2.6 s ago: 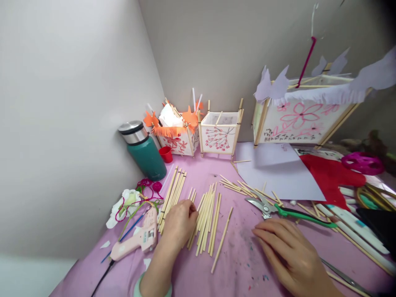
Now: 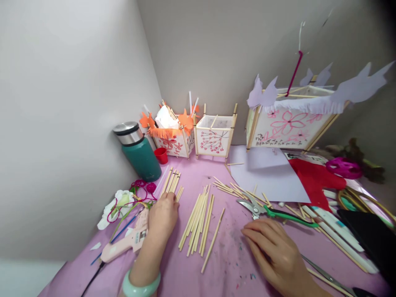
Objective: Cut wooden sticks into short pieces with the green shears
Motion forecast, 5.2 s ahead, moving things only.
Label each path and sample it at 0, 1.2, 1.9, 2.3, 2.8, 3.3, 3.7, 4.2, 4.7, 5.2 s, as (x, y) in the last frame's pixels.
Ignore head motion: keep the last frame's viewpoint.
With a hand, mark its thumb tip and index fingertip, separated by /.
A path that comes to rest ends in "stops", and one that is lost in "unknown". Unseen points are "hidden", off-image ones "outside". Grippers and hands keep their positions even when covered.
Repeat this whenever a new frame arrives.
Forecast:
left hand: (176, 204)/(175, 202) (190, 208)/(192, 207) (195, 210)/(194, 208) (188, 208)/(189, 206) (191, 208)/(193, 209) (199, 217)/(200, 218) (196, 217)/(199, 217) (196, 211)/(196, 213) (202, 216)/(199, 214) (194, 211)/(195, 211)

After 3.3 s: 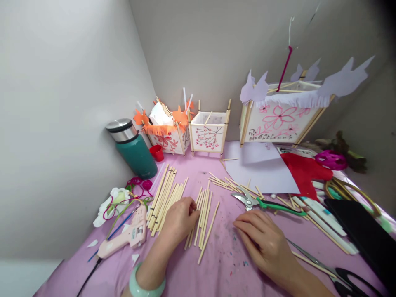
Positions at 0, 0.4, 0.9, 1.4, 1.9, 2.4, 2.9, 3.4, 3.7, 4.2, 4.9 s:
bundle of plain wooden sticks: (193, 214) (193, 213) (192, 213) (193, 213) (190, 211) (193, 210) (189, 204) (190, 196) (186, 190) stops
left hand: (194, 211)/(195, 212) (192, 211)/(195, 211) (192, 205)/(192, 207) (197, 210)/(195, 208) (190, 205)/(191, 205) (211, 264)/(214, 230) (205, 214)/(207, 209) (197, 202)/(199, 201) (193, 201)/(195, 200) (196, 204)/(194, 200) (196, 205)/(194, 201)
right hand: (242, 230)/(233, 226) (242, 229)/(233, 227) (243, 230)/(233, 227) (243, 230)/(232, 227) (243, 230)/(232, 227) (243, 230)/(233, 228) (243, 231)/(234, 228) (244, 230)/(235, 228) (310, 216)/(302, 206) (360, 243)/(384, 224) (355, 236)/(375, 223)

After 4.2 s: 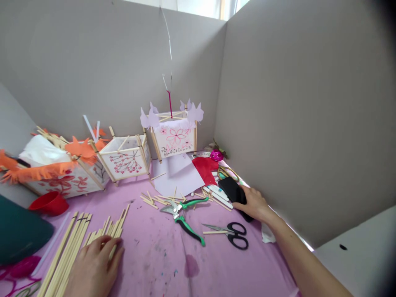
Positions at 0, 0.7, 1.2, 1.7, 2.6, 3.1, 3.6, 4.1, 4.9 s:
bundle of plain wooden sticks: (105, 235) (108, 233) (106, 234) (107, 234) (102, 245) (107, 242) (78, 236) (74, 254) (82, 255)
left hand: (120, 246)/(121, 242) (121, 246)/(121, 243) (114, 244)/(110, 239) (116, 244)/(114, 242) (110, 250)/(91, 251) (107, 247)/(106, 241) (88, 234)/(88, 228) (92, 234)/(82, 234) (100, 232)/(98, 241)
right hand: (234, 202)/(239, 185) (232, 199)/(237, 187) (233, 198)/(239, 184) (226, 203)/(223, 204) (187, 234)/(180, 234) (188, 237)/(181, 238) (187, 240)/(181, 241) stops

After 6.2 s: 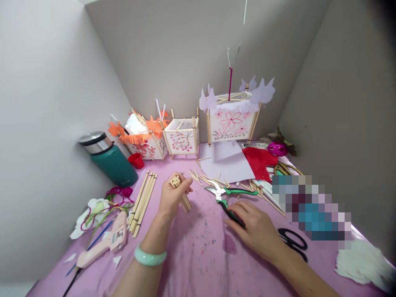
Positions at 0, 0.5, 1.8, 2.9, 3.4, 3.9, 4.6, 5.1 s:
green-handled shears: (224, 196) (222, 195) (213, 176) (231, 184) (226, 188) (224, 189) stops
left hand: (191, 178)/(184, 185) (195, 178)/(187, 187) (197, 182)/(197, 187) (189, 178)/(189, 188) (193, 179)/(194, 181) (191, 182)/(193, 177) (193, 183)/(194, 182) (195, 186)/(197, 186)
right hand: (228, 220)/(228, 213) (236, 211)/(237, 214) (207, 186)/(200, 177) (222, 203)/(217, 187) (217, 203)/(213, 188) (215, 204)/(211, 189) stops

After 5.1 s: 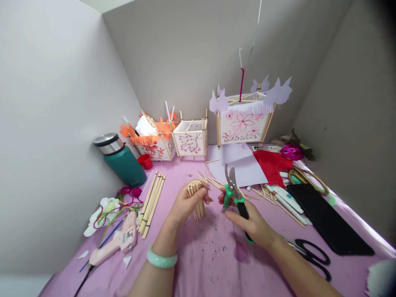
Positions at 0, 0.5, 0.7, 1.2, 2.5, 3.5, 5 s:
bundle of plain wooden sticks: (197, 200) (197, 203) (196, 204) (195, 205) (195, 207) (197, 209) (195, 205)
green-handled shears: (233, 195) (224, 185) (221, 186) (221, 184) (224, 189) (227, 189) (228, 186)
left hand: (206, 189)/(207, 189) (208, 190)/(207, 197) (207, 191)/(210, 196) (206, 194)/(213, 194) (208, 197)/(212, 203) (212, 199)/(216, 202) (211, 196)/(206, 196)
right hand: (226, 210)/(222, 195) (234, 196)/(222, 174) (231, 193)/(217, 171) (237, 188)/(222, 176) (239, 195)/(223, 183) (241, 194)/(233, 186) (245, 197)/(227, 178)

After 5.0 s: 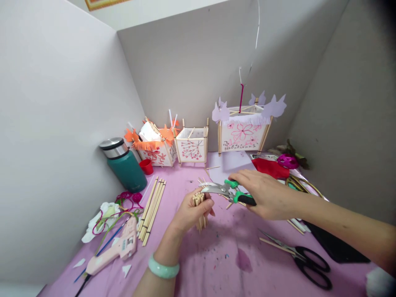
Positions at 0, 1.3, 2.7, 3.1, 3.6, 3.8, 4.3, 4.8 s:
bundle of plain wooden sticks: (200, 210) (202, 213) (204, 215) (204, 216) (205, 216) (205, 217) (206, 218) (205, 213)
green-handled shears: (231, 191) (227, 198) (228, 201) (229, 200) (230, 201) (229, 203) (230, 204) (234, 213)
left hand: (216, 200)/(210, 201) (221, 209)/(214, 212) (223, 209)/(216, 215) (222, 209)/(218, 214) (226, 209)/(219, 214) (225, 210)/(218, 217) (225, 211)/(219, 218) (221, 209)/(213, 211)
right hand: (247, 202)/(230, 184) (246, 204)/(233, 196) (247, 207)/(233, 196) (246, 206)/(233, 195) (250, 207)/(234, 195) (248, 209)/(232, 195) (251, 211)/(237, 200) (249, 215)/(240, 207)

